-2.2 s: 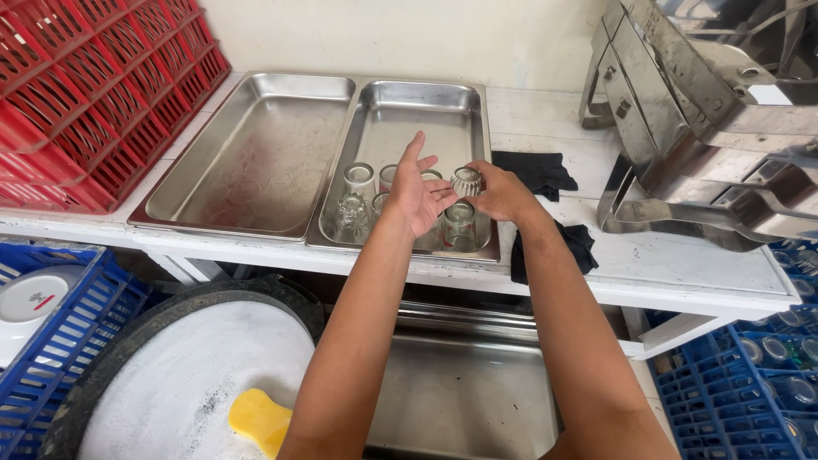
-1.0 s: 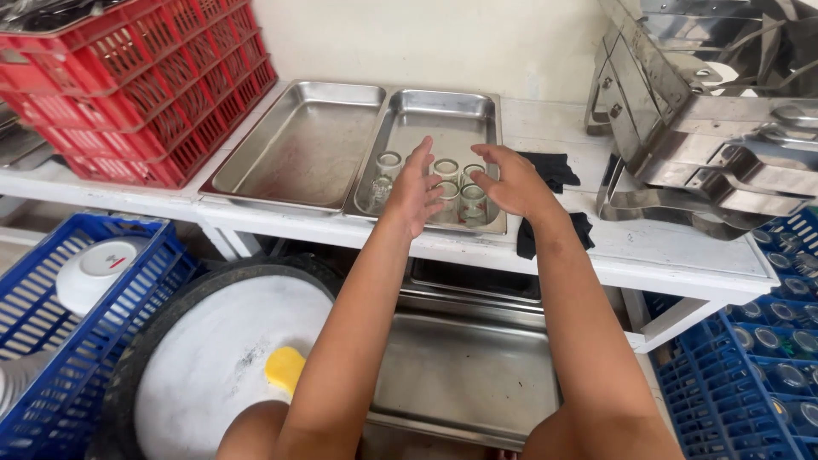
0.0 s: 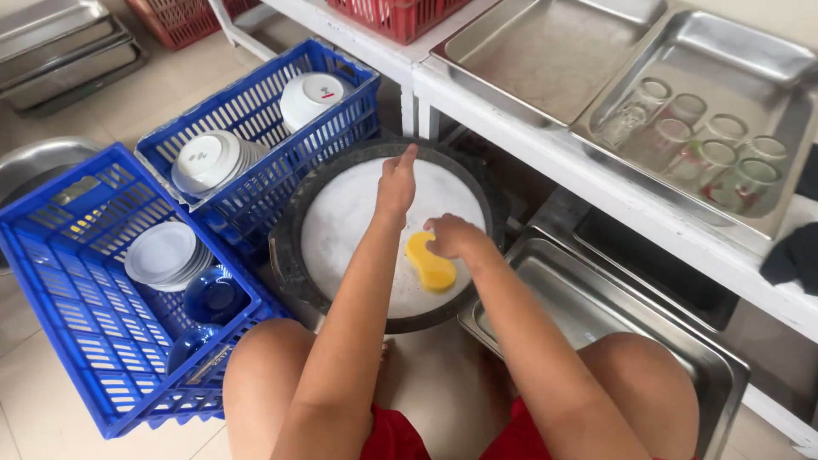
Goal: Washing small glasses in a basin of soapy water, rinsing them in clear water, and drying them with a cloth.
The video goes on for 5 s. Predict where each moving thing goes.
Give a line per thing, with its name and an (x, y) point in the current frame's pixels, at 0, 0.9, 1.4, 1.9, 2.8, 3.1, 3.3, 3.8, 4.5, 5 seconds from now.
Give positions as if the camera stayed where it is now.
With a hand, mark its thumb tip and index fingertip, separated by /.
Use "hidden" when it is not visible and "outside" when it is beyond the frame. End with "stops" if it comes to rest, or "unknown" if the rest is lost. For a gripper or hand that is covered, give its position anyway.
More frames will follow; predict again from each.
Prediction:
yellow sponge: (431, 261) (419, 219) (414, 216) (405, 215) (406, 224) (396, 227) (385, 220) (374, 229) (361, 217) (363, 213)
small ribbed clear glass: hidden hidden hidden hidden (357, 227) (348, 207) (348, 206) (347, 203) (345, 194) (349, 192)
left hand: (414, 143)/(399, 159) (398, 271)/(392, 274) (377, 278)/(373, 276) (369, 273)/(366, 273) (366, 229)/(365, 235) (359, 204)/(335, 214) (362, 193)/(333, 209) (359, 188)/(349, 211) (352, 180)/(344, 180) (352, 176)/(341, 172)
right hand: (427, 244)/(427, 231) (411, 226)/(422, 204) (406, 223)/(414, 200) (398, 223)/(403, 200) (402, 220)/(409, 202) (394, 226)/(396, 213) (387, 220)/(389, 209) (377, 249)/(363, 209) (358, 230)/(355, 211) (357, 222)/(358, 213)

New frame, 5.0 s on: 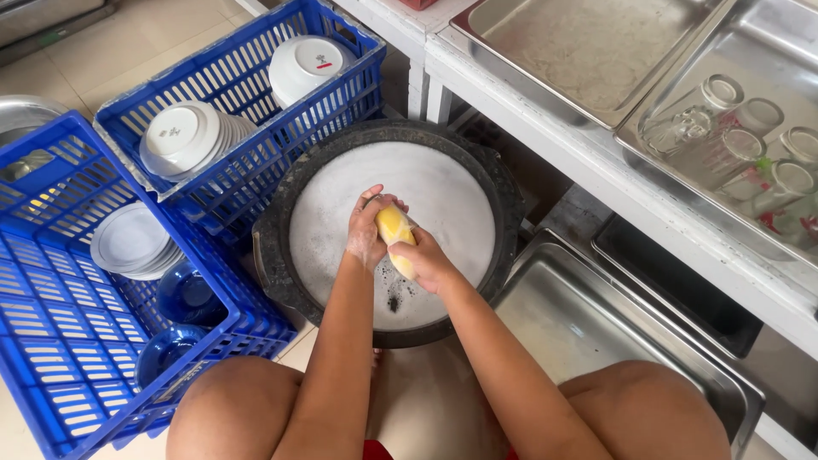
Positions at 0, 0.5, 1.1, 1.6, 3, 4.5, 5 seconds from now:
yellow sponge: (397, 238) (401, 243) (402, 255) (402, 256) (413, 235) (395, 254) (395, 244)
small ribbed clear glass: (385, 213) (381, 218) (400, 231) (401, 231) (393, 231) (401, 228) (398, 219)
left hand: (390, 196)/(378, 188) (393, 203)/(385, 198) (397, 204)/(385, 217) (401, 201)/(383, 215) (396, 190)/(390, 211) (387, 200)/(397, 204) (388, 196)/(386, 194)
right hand: (388, 249)/(391, 233) (391, 254)/(394, 241) (400, 267)/(397, 249) (399, 269)/(396, 248) (414, 245)/(414, 232) (404, 279)/(395, 252) (404, 263)/(393, 232)

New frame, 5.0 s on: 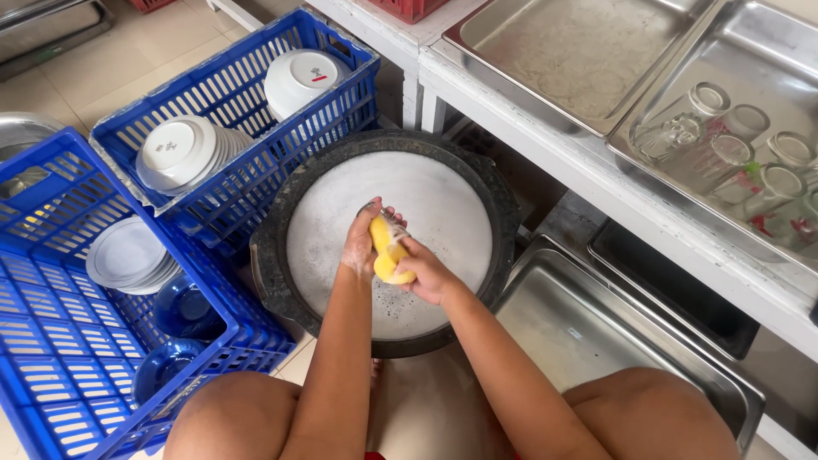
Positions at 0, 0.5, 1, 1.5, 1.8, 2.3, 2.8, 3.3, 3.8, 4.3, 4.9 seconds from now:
yellow sponge: (387, 252) (418, 207) (435, 202) (425, 208) (421, 211) (421, 209) (440, 202) (432, 205) (417, 213) (416, 210) (430, 206)
small ribbed clear glass: (390, 226) (368, 210) (407, 229) (404, 241) (400, 230) (400, 237) (411, 233) (406, 235) (401, 217) (398, 217) (406, 227)
left hand: (379, 203)/(377, 201) (333, 196)/(349, 212) (398, 212)/(417, 214) (407, 195)/(426, 214) (390, 190)/(410, 201) (397, 186)/(411, 205) (417, 189)/(416, 207) (402, 184)/(407, 199) (389, 181)/(396, 198) (386, 183)/(396, 198) (410, 187)/(401, 202)
right hand: (397, 270)/(385, 239) (429, 216)/(421, 197) (426, 212)/(444, 183) (417, 226)/(436, 195) (413, 238)/(421, 188) (413, 231)/(429, 185) (432, 212)/(458, 178) (424, 228)/(443, 178) (408, 245)/(423, 190) (407, 241)/(425, 183) (421, 220)/(445, 181)

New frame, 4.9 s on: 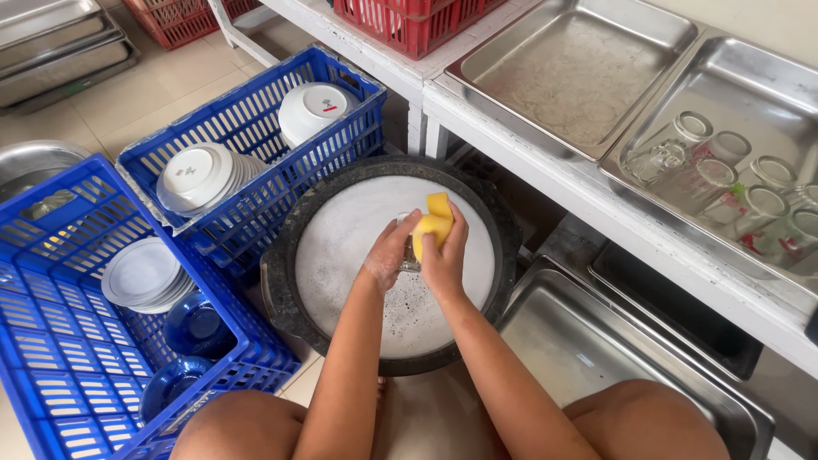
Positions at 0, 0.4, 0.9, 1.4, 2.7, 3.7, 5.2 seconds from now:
yellow sponge: (432, 225) (431, 224) (438, 223) (433, 226) (419, 230) (418, 230) (404, 223)
small ribbed clear glass: (409, 245) (407, 250) (411, 251) (409, 248) (399, 243) (385, 226) (387, 219)
left hand: (413, 207)/(404, 221) (399, 211)/(406, 229) (417, 207)/(421, 232) (413, 207)/(413, 228) (388, 208)/(403, 229) (359, 204)/(374, 219) (373, 204)/(407, 215)
right hand: (424, 238)/(446, 201) (424, 233)/(449, 198) (430, 232)/(455, 204) (424, 243)/(448, 203) (405, 251)/(430, 204) (410, 251)/(430, 203) (393, 245)/(410, 205)

